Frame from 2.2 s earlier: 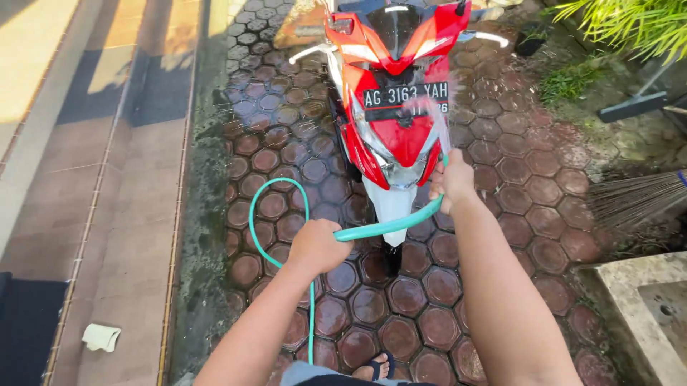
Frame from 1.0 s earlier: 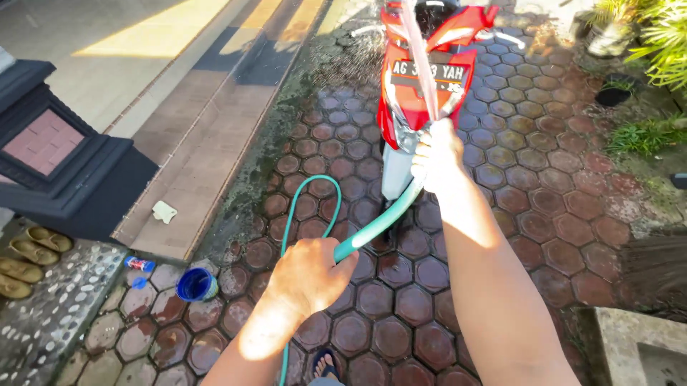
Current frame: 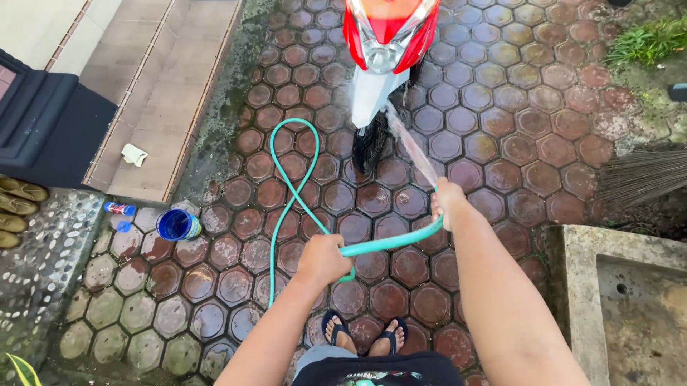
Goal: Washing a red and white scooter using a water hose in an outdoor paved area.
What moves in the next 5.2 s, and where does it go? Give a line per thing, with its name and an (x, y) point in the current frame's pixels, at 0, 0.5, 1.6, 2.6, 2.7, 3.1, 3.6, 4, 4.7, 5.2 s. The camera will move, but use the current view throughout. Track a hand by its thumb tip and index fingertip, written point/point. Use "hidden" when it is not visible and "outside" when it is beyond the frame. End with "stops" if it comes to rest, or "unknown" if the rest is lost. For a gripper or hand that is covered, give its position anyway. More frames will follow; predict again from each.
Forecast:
green garden hose: (381, 244) (365, 252) (411, 197) (502, 323) (496, 263) (550, 180) (555, 130) (501, 107) (557, 71) (566, 11)
left hand: (347, 257)/(341, 255) (345, 260)/(325, 267) (357, 224)/(341, 245) outside (642, 355)/outside (519, 209)/(518, 229) (486, 197)/(476, 205) (430, 144)/(428, 167) (502, 68)/(495, 84) (567, 16)/(554, 31)
right hand: (439, 181)/(437, 195) (426, 206)/(421, 217) (509, 104)/(509, 115) (472, 172)/(483, 176) (496, 149)/(507, 157) (584, 76)/(592, 84) outside (569, 7)/(581, 9) outside outside

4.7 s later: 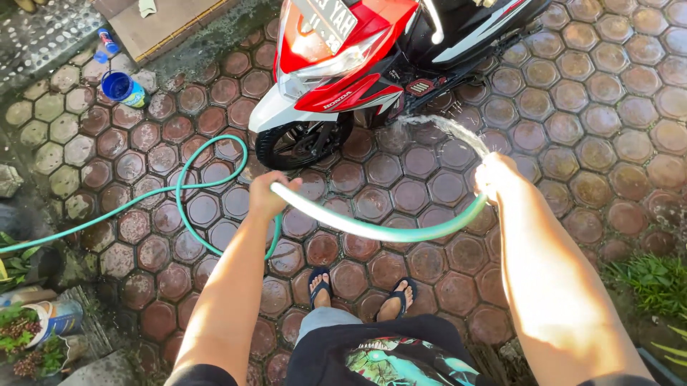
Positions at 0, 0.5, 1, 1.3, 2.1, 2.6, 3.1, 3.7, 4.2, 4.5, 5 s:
green garden hose: (360, 228) (416, 183) (426, 177) (420, 195) (300, 231) (289, 134) (382, 165) (376, 161) (412, 214) (430, 224) (460, 178)
left hand: (300, 183)/(287, 190) (399, 189)/(385, 191) (406, 188)/(394, 196) (385, 208)/(376, 205) (192, 257)/(202, 264) (371, 194)/(378, 211) (387, 172)/(414, 167) (442, 218)/(418, 210) (342, 246)/(337, 245) (346, 223)/(340, 243) (454, 202)/(437, 214)
right hand: (481, 155)/(480, 167) (478, 122)/(482, 130) (495, 107)/(486, 115) (486, 103)/(485, 125) (387, 156)/(387, 167) (417, 140)/(413, 149) (463, 129)/(453, 141) (438, 130)/(439, 142) (470, 125)/(473, 133) (484, 140)/(486, 145) (504, 113)/(508, 118)

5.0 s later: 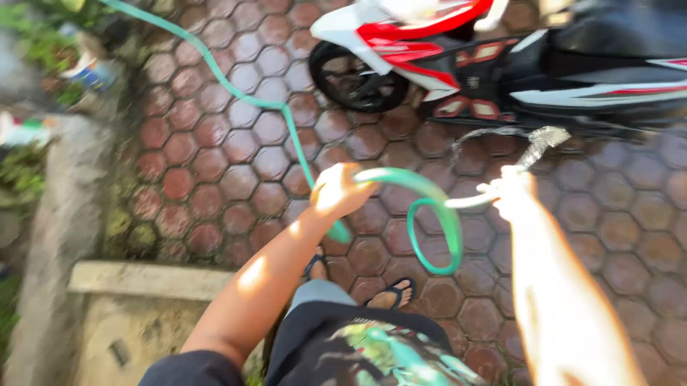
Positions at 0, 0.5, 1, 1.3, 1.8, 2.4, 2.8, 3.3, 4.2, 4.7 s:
green garden hose: (413, 181) (495, 215) (553, 241) (585, 215) (614, 200) (645, 213) (643, 212) (601, 226) (544, 217) (519, 211)
left hand: (377, 182)/(360, 183) (422, 206)/(407, 202) (558, 261)/(544, 255) (573, 216)/(557, 210) (594, 191)/(582, 188) (630, 209)/(609, 204) (634, 215)/(609, 211) (593, 232)/(570, 227) (537, 220)/(516, 211) (508, 210)/(489, 200)
right hand: (505, 165)/(505, 173) (614, 213)/(600, 232) (647, 199)/(641, 213) outside/(684, 196) outside outside outside outside (633, 200)/(626, 204) (618, 202)/(603, 209)

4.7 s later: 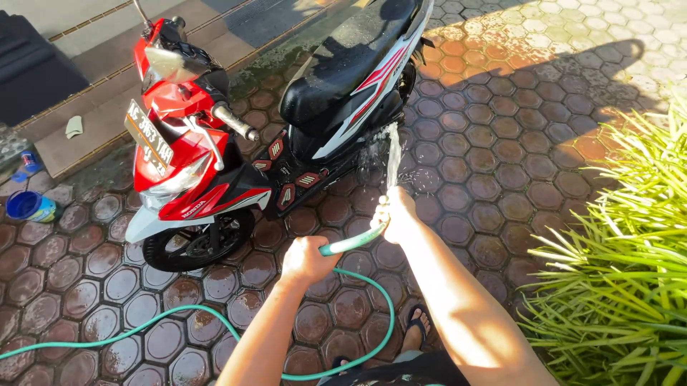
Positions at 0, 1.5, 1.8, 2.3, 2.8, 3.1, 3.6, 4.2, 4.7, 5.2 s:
green garden hose: (350, 243) (388, 204) (389, 168) (404, 176) (412, 175) (414, 161) (418, 116) (431, 94) (452, 87) (473, 82)
left hand: (342, 250)/(327, 255) (389, 124)/(393, 124) (395, 102)/(399, 99) (406, 190)/(397, 192) (377, 195)/(366, 201) (367, 156)/(360, 166) (381, 107)/(376, 114) (400, 84)/(395, 92) (434, 77)/(429, 86) (460, 77)/(454, 83)
right hand: (390, 188)/(386, 200) (390, 153)/(388, 167) (381, 116)/(381, 121) (410, 107)/(418, 122) (470, 110)/(480, 117) (477, 115)/(478, 121) (464, 92)/(464, 99) (463, 74)/(464, 79) (467, 60)/(472, 64) (477, 54)/(479, 61)

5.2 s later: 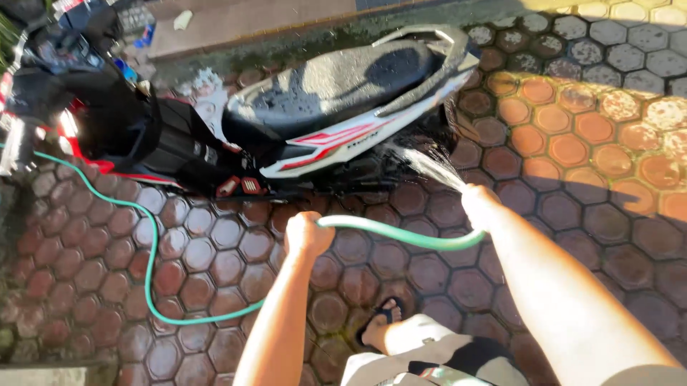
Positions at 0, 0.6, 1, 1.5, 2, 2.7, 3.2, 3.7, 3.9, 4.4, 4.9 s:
green garden hose: (392, 233) (437, 238) (500, 252) (506, 286) (535, 318) (565, 288) (573, 291) (578, 290) (585, 288) (592, 273) (598, 271)
left hand: (330, 225)/(325, 226) (381, 248)/(375, 253) (458, 271)/(450, 276) (484, 330)/(471, 331) (517, 374)/(506, 374) (559, 345)/(547, 346) (562, 345)/(543, 347) (568, 340)/(550, 343) (570, 328)/(554, 331) (571, 310)/(547, 307) (592, 307)/(564, 302)
right hand: (467, 193)/(468, 202) (490, 203)/(493, 206) (532, 177)/(535, 187) (536, 201)/(542, 215) (549, 224)/(557, 238) (563, 197)/(575, 211) (569, 198)/(581, 211) (583, 200)/(592, 212) (595, 205)/(606, 216) (604, 201)/(615, 214) (617, 195)/(621, 209)

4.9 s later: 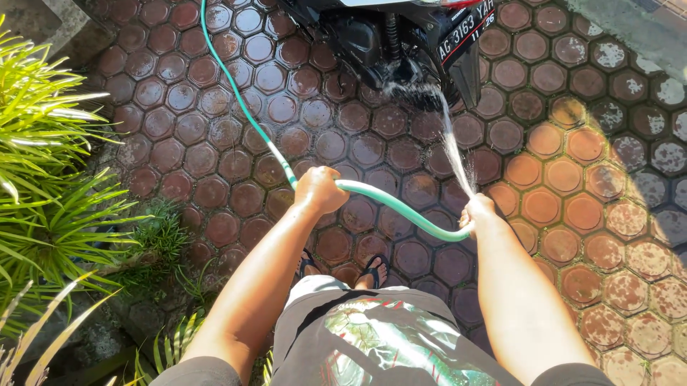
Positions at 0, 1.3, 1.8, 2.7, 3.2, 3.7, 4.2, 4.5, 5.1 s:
green garden hose: (395, 204) (409, 187) (407, 191) (392, 192) (363, 176) (312, 146) (283, 96) (282, 107) (293, 108)
left hand: (346, 189)/(338, 177) (370, 167)/(361, 164) (357, 169)/(352, 161) (342, 180)/(334, 171) (309, 163)/(305, 159) (255, 125)/(253, 127) (228, 73)/(223, 80) (228, 84)/(222, 92) (241, 86)/(235, 90)
right hand: (481, 195)/(470, 203) (487, 196)/(482, 200) (486, 205)/(480, 207) (476, 178)/(468, 186) (446, 152)/(437, 163) (400, 139)/(389, 144) (369, 97)/(360, 104) (370, 92)/(359, 104) (379, 94)/(367, 103)

